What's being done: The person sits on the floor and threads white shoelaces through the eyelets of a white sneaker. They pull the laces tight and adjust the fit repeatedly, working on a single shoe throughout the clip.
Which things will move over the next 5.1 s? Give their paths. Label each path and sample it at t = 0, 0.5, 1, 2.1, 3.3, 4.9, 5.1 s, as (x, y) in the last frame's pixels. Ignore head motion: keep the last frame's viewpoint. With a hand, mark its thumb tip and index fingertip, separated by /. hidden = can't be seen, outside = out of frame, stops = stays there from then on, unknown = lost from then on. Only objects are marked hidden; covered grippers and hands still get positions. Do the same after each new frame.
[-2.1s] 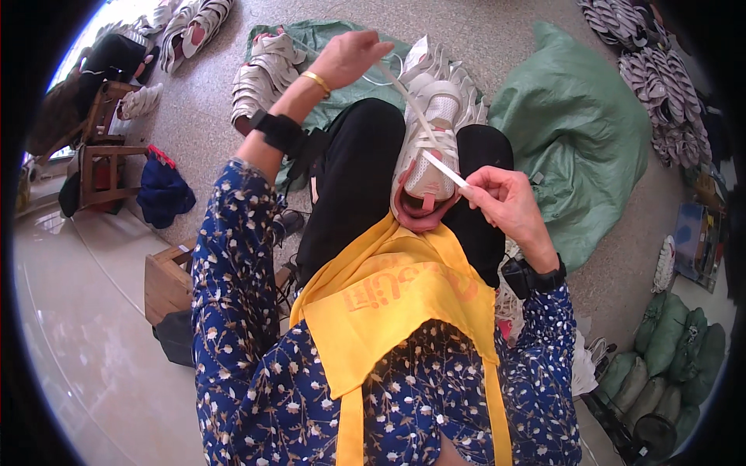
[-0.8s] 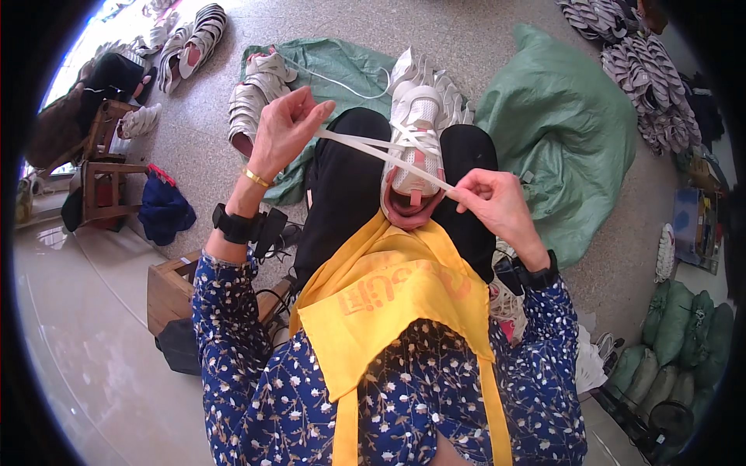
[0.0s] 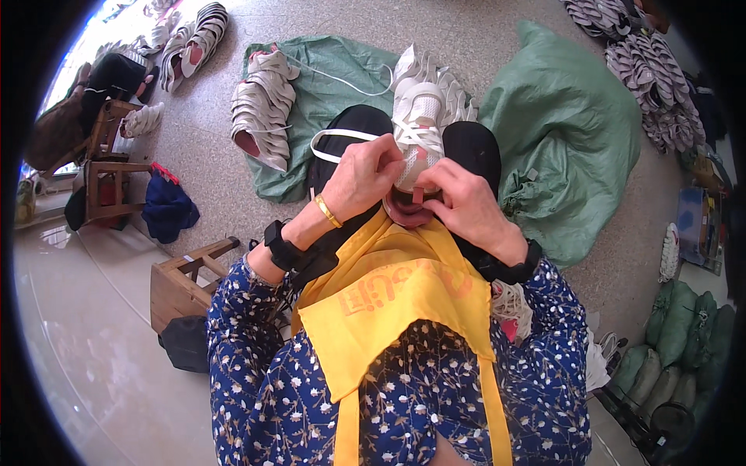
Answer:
white shoelace: (366, 136) (365, 136) (369, 132) (366, 128) (431, 150) (441, 148) (447, 152)
left hand: (399, 163)/(393, 160) (403, 158)/(398, 159) (412, 150)/(410, 150) (420, 152)/(407, 150) (395, 124)/(388, 127) (395, 125)/(390, 123) (394, 134)/(391, 131)
right hand: (428, 201)/(426, 187) (428, 191)/(426, 187) (430, 190)/(429, 186) (438, 158)/(441, 154) (583, 161)/(575, 150) (482, 145)/(488, 170) (524, 154)/(523, 185)

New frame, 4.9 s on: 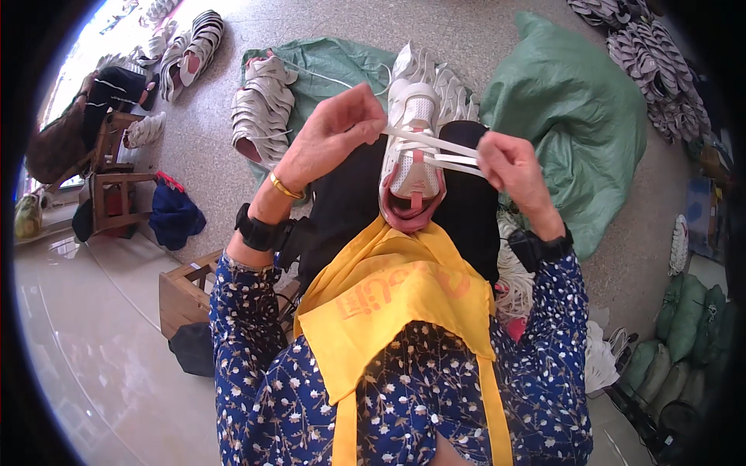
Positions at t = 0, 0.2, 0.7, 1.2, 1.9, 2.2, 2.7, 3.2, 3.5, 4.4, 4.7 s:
white shoelace: (436, 148) (443, 152) (436, 156) (424, 145) (423, 145) (424, 145) (420, 145) (418, 146) (407, 151) (413, 150) (414, 145)
left hand: (386, 127)/(381, 125) (387, 136)/(384, 133) (418, 163)/(407, 155) (415, 201)/(407, 186) (421, 218)/(422, 194) (414, 202)/(413, 197) (403, 158)/(400, 152) (402, 154)/(397, 152) (298, 150)/(292, 152) (379, 163)/(379, 154) (372, 146)/(368, 141)
right hand: (479, 142)/(486, 168) (523, 150)/(524, 182) (450, 161)/(447, 157) (436, 164)/(443, 162) (436, 159)/(441, 159) (426, 153)/(429, 158) (422, 153)/(423, 159) (423, 155)/(434, 151) (456, 149)/(461, 141) (457, 157)/(457, 154) (463, 144)/(468, 144)

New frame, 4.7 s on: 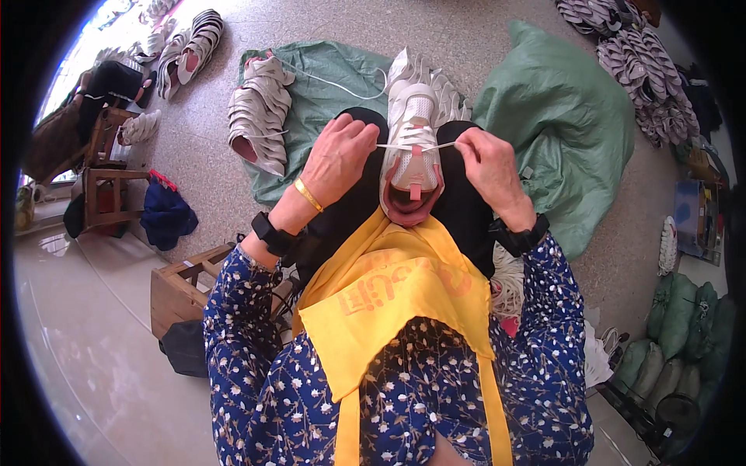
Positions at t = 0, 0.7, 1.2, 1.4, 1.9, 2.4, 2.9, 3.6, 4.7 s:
left hand: (373, 145)/(369, 141) (253, 165)/(249, 164) (208, 172)/(203, 173) (208, 166)/(205, 165) (208, 67)/(205, 66) (367, 167)/(362, 165) (374, 158)/(370, 156) (381, 152)/(378, 150) (395, 161)/(383, 152)
right hand: (461, 145)/(465, 145) (551, 181)/(548, 179) (570, 197)/(567, 191) (569, 199)/(567, 199) (565, 144)/(557, 145) (447, 150)/(449, 155) (446, 161)/(449, 159) (442, 164)/(448, 165) (439, 179)/(447, 162)

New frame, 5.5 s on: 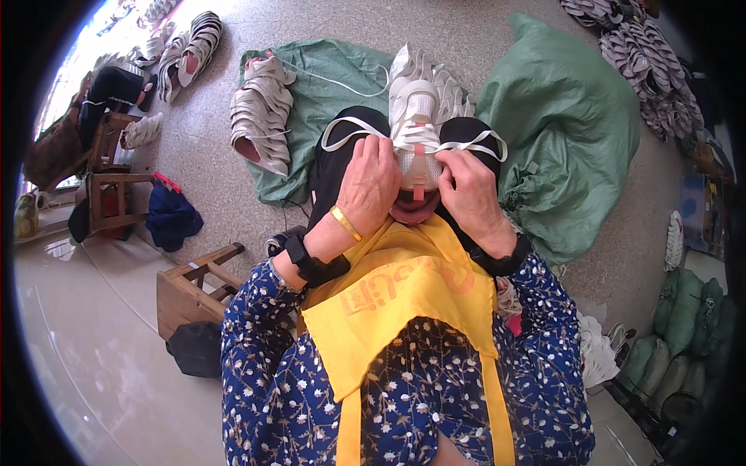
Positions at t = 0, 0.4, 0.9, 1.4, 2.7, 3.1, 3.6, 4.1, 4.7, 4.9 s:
white shoelace: (417, 143) (417, 143) (415, 142) (407, 136) (428, 154) (419, 157) stops
left hand: (392, 164)/(390, 149) (392, 161)/(389, 152) (394, 161)/(392, 154) (393, 158)/(392, 149) (415, 142)/(416, 150) (301, 145)/(302, 166) (381, 162)/(368, 151) (387, 177)/(378, 171) (353, 178)/(344, 178) (355, 177)/(347, 174)
right hand: (446, 169)/(445, 161) (446, 168)/(445, 161) (409, 181)/(413, 174) (416, 157)/(414, 150) (468, 160)/(472, 169) (544, 189)/(548, 203) (471, 175)/(475, 164) (462, 154)/(460, 143) (440, 172)/(448, 148) (441, 170)/(446, 148)

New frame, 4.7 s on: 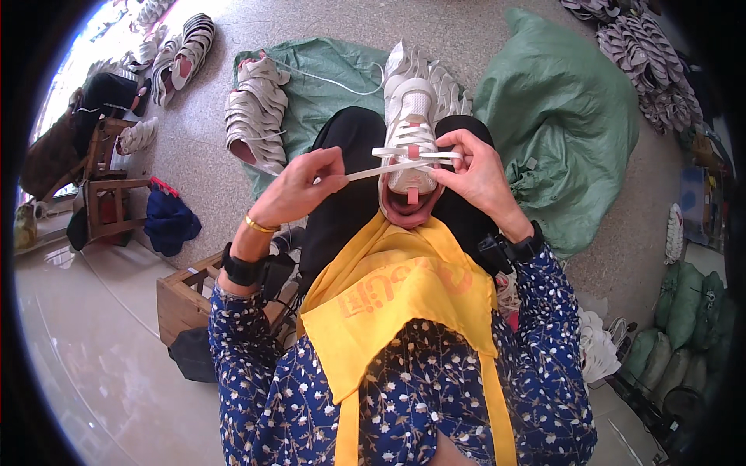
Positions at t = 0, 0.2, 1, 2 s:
left hand: (345, 180)/(336, 181) (347, 179)/(339, 177) (371, 148)/(364, 147) (369, 169)/(363, 167)
right hand: (434, 171)/(441, 146) (435, 169)/(440, 147) (449, 154)/(438, 142) (466, 175)/(466, 168)

